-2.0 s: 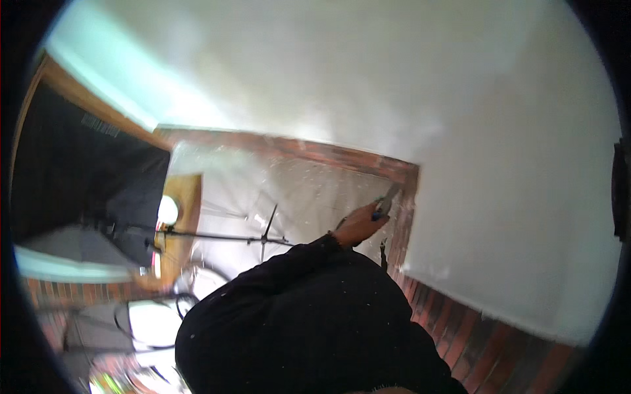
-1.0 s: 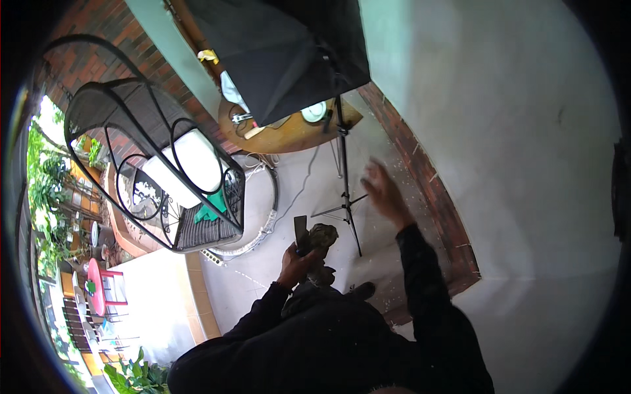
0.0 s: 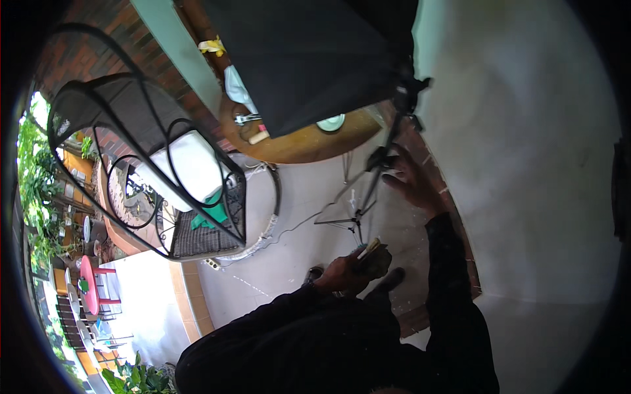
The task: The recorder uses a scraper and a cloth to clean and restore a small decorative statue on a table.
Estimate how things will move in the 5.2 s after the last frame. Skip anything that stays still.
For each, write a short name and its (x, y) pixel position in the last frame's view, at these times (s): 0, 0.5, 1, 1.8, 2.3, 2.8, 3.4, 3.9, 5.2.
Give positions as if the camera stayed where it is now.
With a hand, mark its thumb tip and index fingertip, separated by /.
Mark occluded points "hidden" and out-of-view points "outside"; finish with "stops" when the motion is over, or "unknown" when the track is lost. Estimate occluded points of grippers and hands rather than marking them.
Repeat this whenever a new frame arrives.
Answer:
black softbox light on tripod stand: (315, 59) (315, 29) stops
crumpled olive green cloth: (376, 263) (423, 220) (428, 163) (388, 86) (337, 60) (306, 43) (282, 38) (275, 46) (267, 45)
metal scraper with blue handle: (367, 253) (408, 213) (413, 158) (383, 94) (333, 66) (305, 47) (284, 41) (281, 46) (276, 43)
bunch of white and green brushes: hidden hidden hidden (374, 90) (322, 65) (295, 48) (276, 44) (275, 50) (271, 47)
left hand: (368, 276)/(366, 247) (426, 229)/(410, 223) (429, 167)/(414, 164) (397, 94)/(384, 92) (346, 62)/(337, 64) (316, 42)/(308, 47) (291, 35)/(282, 41) (285, 40)/(281, 46) (275, 38)/(274, 44)
right hand: (386, 177)/(393, 147) (452, 262)/(453, 256) (444, 205)/(442, 203) (409, 136)/(411, 138) (385, 101)/(388, 104) (346, 73)/(348, 74) (225, 30)/(223, 30) (198, 44)/(200, 43) (261, 59)/(256, 63)

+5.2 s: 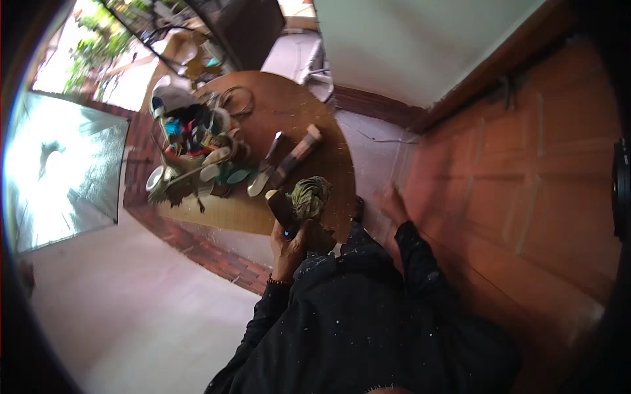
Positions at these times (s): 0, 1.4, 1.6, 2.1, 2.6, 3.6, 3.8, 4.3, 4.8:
crumpled olive green cloth: (312, 200) (244, 253) (240, 249) (237, 245) (242, 237) (239, 232) (240, 227) (244, 232) (266, 252)
metal scraper with blue handle: (283, 214) (232, 274) (227, 270) (225, 265) (230, 256) (225, 250) (225, 245) (229, 251) (254, 271)
left hand: (306, 225)/(297, 212) (241, 258)/(247, 260) (236, 256)/(242, 258) (233, 252)/(238, 253) (240, 245)/(244, 246) (235, 238)/(236, 238) (238, 234)/(238, 233) (244, 242)/(244, 241) (269, 264)/(266, 264)
right hand: (375, 189)/(384, 179) (356, 204)/(363, 206) (357, 206)/(363, 207) (359, 206)/(365, 209) (350, 207)/(356, 211) (344, 209)/(351, 209) (341, 209)/(350, 208) (342, 209)/(351, 210) (305, 162)/(279, 148)

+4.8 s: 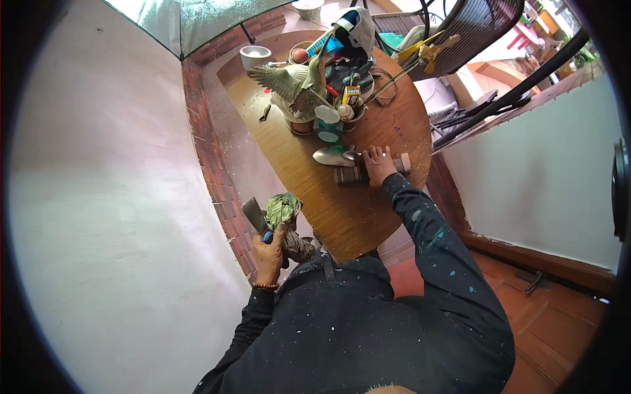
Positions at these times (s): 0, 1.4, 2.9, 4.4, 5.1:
crumpled olive green cloth: (286, 216) (333, 213) (324, 232) (362, 214) (364, 205)
metal scraper with blue handle: (258, 220) (310, 218) (380, 236) (383, 238) (391, 225)
bunch of white and green brushes: hidden hidden (300, 228) (345, 210) (343, 200)
metal garden trowel: (340, 156) (387, 91) (392, 92) stops
banded wooden knife sheath: (372, 170) (377, 108) stops
left hand: (281, 227)/(273, 223) (334, 225)/(323, 217) (320, 251)/(311, 232) (360, 235)/(348, 212) (361, 229)/(349, 204)
right hand: (373, 178)/(367, 149) (380, 108)/(384, 108) (380, 233)/(376, 236) (381, 242)/(386, 242) (389, 225)/(394, 226)

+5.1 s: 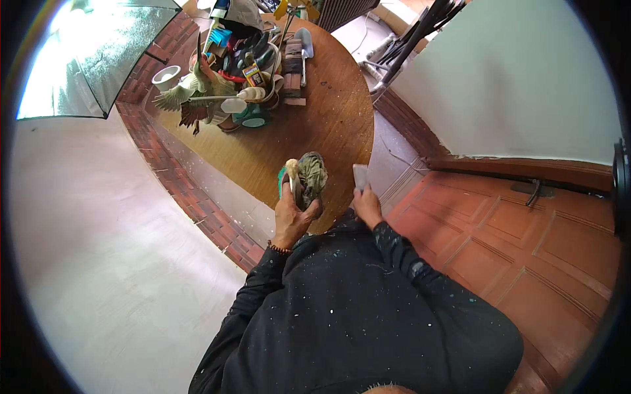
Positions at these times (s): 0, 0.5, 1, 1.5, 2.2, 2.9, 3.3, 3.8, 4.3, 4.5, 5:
crumpled olive green cloth: (313, 175) (328, 166) (331, 166) (329, 167) (339, 158) stops
metal scraper with blue handle: (361, 179) (370, 162) (373, 138) (375, 146) (373, 115) (369, 134) (371, 124) (368, 116) (365, 120) (361, 97) (366, 82)
bunch of white and green brushes: (290, 178) (309, 167) (311, 167) (308, 169) (319, 160) stops
left hand: (319, 200)/(298, 179) (331, 190)/(313, 169) (333, 189)/(314, 167) (333, 193)/(308, 167) (343, 182)/(325, 162) (340, 179)/(319, 158) (340, 178)/(321, 159) (339, 178)/(318, 157) (339, 181)/(315, 156) (341, 182)/(319, 155) (340, 180)/(323, 158)
right hand: (358, 181)/(366, 179) (366, 167)/(373, 169) (365, 151)/(370, 155) (369, 153)/(375, 157) (372, 128)/(379, 130) (367, 139)/(377, 137) (370, 132)/(376, 117) (367, 123)/(371, 111) (362, 128)/(367, 115) (359, 109)/(365, 97) (362, 94)/(369, 83)

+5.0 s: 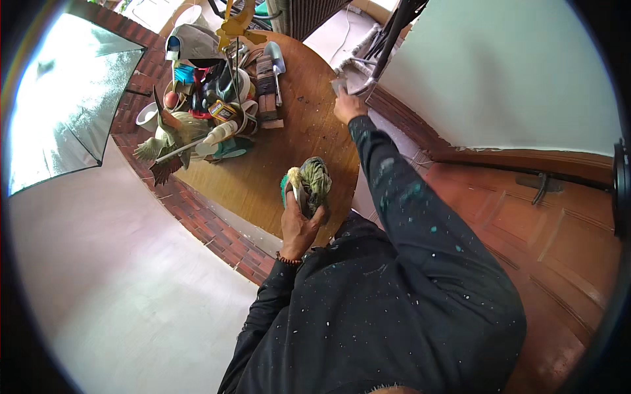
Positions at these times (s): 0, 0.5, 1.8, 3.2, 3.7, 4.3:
crumpled olive green cloth: (315, 181) (313, 180) (312, 181) (306, 180) (300, 184) (283, 190)
metal scraper with blue handle: (340, 89) (341, 80) (343, 103) (346, 89) (340, 131) (332, 93)
bunch of white and green brushes: (292, 186) (290, 185) (290, 188) (284, 188) (277, 195) (261, 201)
left hand: (322, 205)/(301, 186) (319, 207)/(292, 184) (321, 208)/(293, 186) (316, 206)/(290, 186) (313, 209)/(285, 191) (294, 214)/(270, 201)
right hand: (339, 103)/(344, 89) (339, 95)/(342, 83) (343, 113)/(345, 100) (349, 98)/(349, 90) (345, 144)/(344, 134) (333, 105)/(338, 88)

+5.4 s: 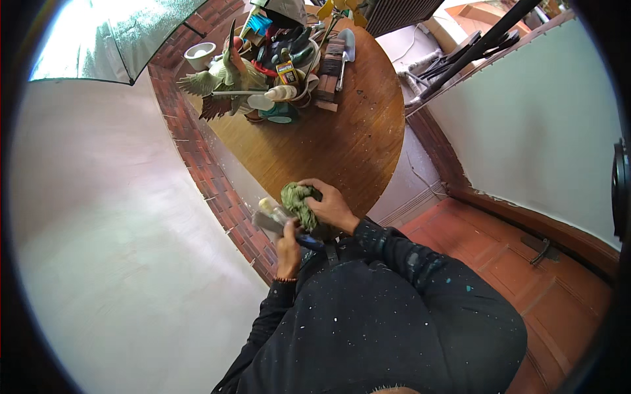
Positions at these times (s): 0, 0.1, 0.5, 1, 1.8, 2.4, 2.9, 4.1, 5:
crumpled olive green cloth: (299, 202) (298, 192) (374, 159) (291, 244) (233, 183) (323, 151) (393, 73) (384, 207) (314, 158)
metal scraper with blue handle: (281, 229) (271, 242) (252, 248) (226, 239) (211, 244) (224, 233) (255, 229) (258, 222) (216, 249)
bunch of white and green brushes: (272, 210) (256, 226) (247, 228) (225, 220) (210, 220) (222, 213) (257, 208) (262, 201) (217, 231)
left hand: (286, 222)/(294, 216) (272, 233)/(282, 230) (256, 239)/(263, 236) (232, 229)/(240, 226) (217, 236)/(225, 229) (230, 226)/(237, 221) (264, 222)/(272, 223) (269, 216)/(277, 217) (224, 243)/(230, 239)
right hand: (305, 199)/(301, 180) (298, 198)/(294, 181) (374, 170)/(371, 153) (295, 256)/(284, 249) (239, 184)/(231, 175) (335, 172)/(325, 162) (393, 87)/(389, 75) (388, 200)/(373, 193) (323, 163)/(327, 147)

